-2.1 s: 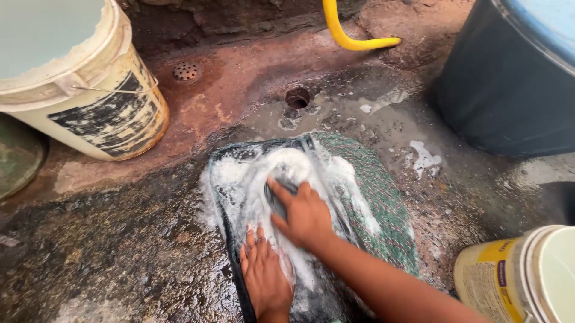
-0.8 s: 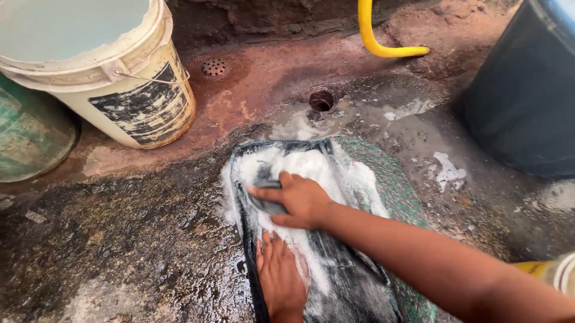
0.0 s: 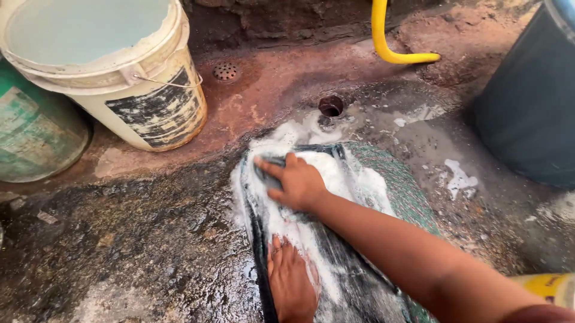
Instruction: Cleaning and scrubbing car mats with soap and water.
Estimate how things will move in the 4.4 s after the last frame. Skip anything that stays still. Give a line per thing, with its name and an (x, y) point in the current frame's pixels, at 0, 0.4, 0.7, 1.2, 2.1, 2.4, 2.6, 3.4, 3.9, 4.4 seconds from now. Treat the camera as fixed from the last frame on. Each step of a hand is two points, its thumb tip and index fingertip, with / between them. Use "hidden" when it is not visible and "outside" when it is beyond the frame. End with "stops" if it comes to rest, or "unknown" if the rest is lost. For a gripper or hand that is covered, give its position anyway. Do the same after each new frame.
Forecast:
dark oval scrub brush: (273, 173) (271, 188) (281, 177) (305, 206) (331, 212) (316, 177) (330, 223) (338, 256) (331, 190) (332, 237)
left hand: (307, 261)/(296, 247) (307, 262)/(295, 250) (306, 256)/(294, 246) (304, 250)/(291, 239) (307, 258)/(297, 235) (306, 250)/(294, 222) (302, 261)/(296, 236) (303, 255)/(291, 230) (299, 248)/(288, 219) (298, 252)/(283, 237)
right hand: (271, 194)/(256, 161) (278, 212)/(260, 181) (281, 199)/(269, 163) (299, 230)/(286, 191) (318, 232)/(318, 191) (305, 198)/(308, 161) (319, 243)/(320, 201) (325, 278)/(323, 233) (314, 206)/(324, 170) (314, 262)/(318, 216)

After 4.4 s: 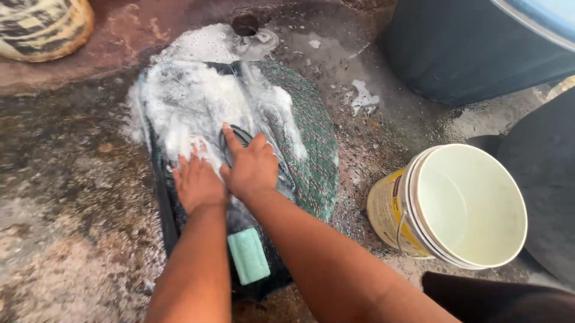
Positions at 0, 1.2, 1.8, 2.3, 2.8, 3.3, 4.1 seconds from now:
dark oval scrub brush: (238, 146) (259, 174) (280, 176) (272, 160) (272, 160) (282, 174) (275, 156)
left hand: (216, 171)/(204, 159) (245, 192)/(239, 179) (263, 203)/(255, 186) (281, 209)/(259, 192) (281, 213)/(260, 176) (273, 201)/(262, 177) (270, 215)/(260, 176)
right hand: (221, 169)/(224, 127) (250, 195)/(250, 152) (266, 195)/(274, 152) (259, 179)/(262, 138) (256, 179)/(265, 142) (267, 196)/(274, 151) (260, 169)/(269, 132)

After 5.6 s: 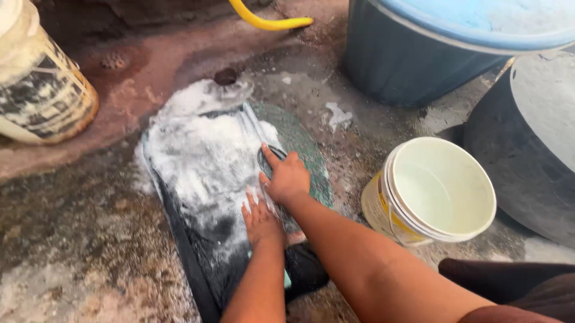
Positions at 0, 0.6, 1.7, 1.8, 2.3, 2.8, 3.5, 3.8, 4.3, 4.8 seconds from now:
dark oval scrub brush: (272, 161) (270, 162) (270, 154) (277, 168) (270, 160) (285, 180) (266, 153) (282, 177) (268, 152) (283, 169)
left hand: (289, 227)/(266, 191) (290, 229)/(264, 192) (300, 233)/(269, 191) (285, 224)/(264, 188) (292, 229)/(260, 189) (285, 220)/(264, 187) (298, 229)/(264, 188) (292, 223)/(265, 185) (289, 206)/(265, 186) (273, 198)/(261, 181)
right hand: (260, 181)/(264, 149) (258, 179)/(262, 147) (261, 170)/(265, 138) (263, 184)/(265, 152) (257, 179)/(261, 146) (270, 197)/(274, 162) (256, 169)/(256, 136) (268, 196)/(273, 161) (256, 166)/(259, 133) (267, 185)/(274, 148)

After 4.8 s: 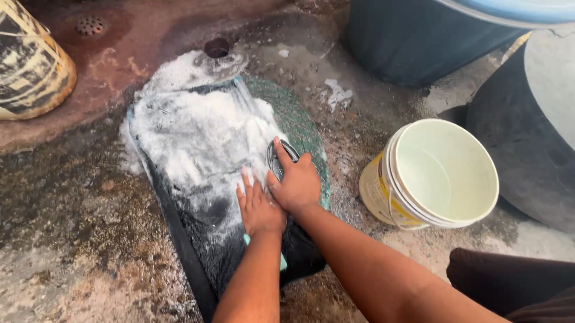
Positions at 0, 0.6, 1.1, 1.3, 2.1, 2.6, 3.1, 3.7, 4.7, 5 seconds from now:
dark oval scrub brush: (284, 160) (274, 147) (275, 144) (269, 130) (286, 154) stops
left hand: (273, 189)/(260, 171) (281, 192)/(265, 174) (279, 189)/(266, 175) (280, 186)/(266, 177) (291, 177)/(279, 162) (352, 148)/(347, 130) (426, 146)/(416, 135) (394, 169)/(391, 163) (412, 143)/(409, 152) (414, 135)/(420, 144)
right hand: (267, 176)/(275, 137) (260, 167)/(265, 131) (260, 159)/(266, 125) (254, 147)/(260, 114) (309, 190)/(308, 152) (362, 155)/(368, 128) (418, 168)/(449, 135) (398, 181)/(409, 153) (395, 153)/(385, 156) (413, 149)/(395, 145)

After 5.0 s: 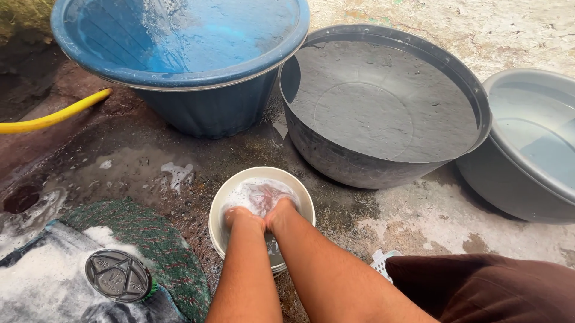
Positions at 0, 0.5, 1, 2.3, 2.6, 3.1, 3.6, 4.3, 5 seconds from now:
dark oval scrub brush: (119, 275) (119, 275) (119, 275) (119, 275) (119, 275) (113, 273) (110, 261) outside outside
left hand: (254, 174)/(267, 176) (234, 168)/(255, 156) (151, 187)/(178, 168) outside outside (95, 311)/(87, 301) (98, 279)/(82, 257) outside outside
right hand: (266, 182)/(251, 185) (274, 166)/(257, 165) (207, 164)/(203, 165) outside outside/(83, 322) (108, 306)/(112, 263) (111, 285)/(83, 250) outside outside

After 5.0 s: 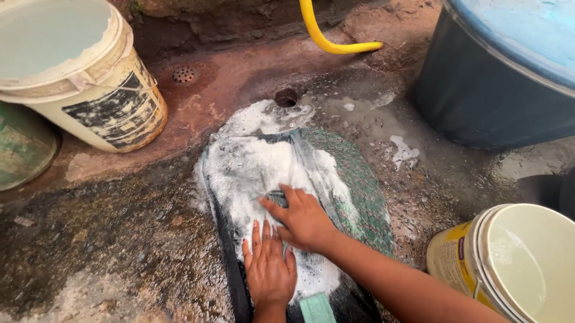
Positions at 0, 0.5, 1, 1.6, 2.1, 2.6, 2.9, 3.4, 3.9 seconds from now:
dark oval scrub brush: (283, 206) (289, 165) (288, 225) (292, 208) (284, 167) (296, 230) (286, 181) (296, 213) (303, 228)
left hand: (288, 249)/(274, 228) (288, 243)/(278, 234) (288, 252)/(270, 232) (287, 246)/(273, 224) (284, 238)/(268, 220) stops
right hand: (281, 229)/(262, 198) (276, 179)/(273, 146) (275, 240)/(275, 199) (279, 225)/(281, 186) (271, 172)/(280, 145) (282, 237)/(286, 202) (271, 187)/(278, 157) (277, 225)/(283, 191) (285, 246)/(291, 205)

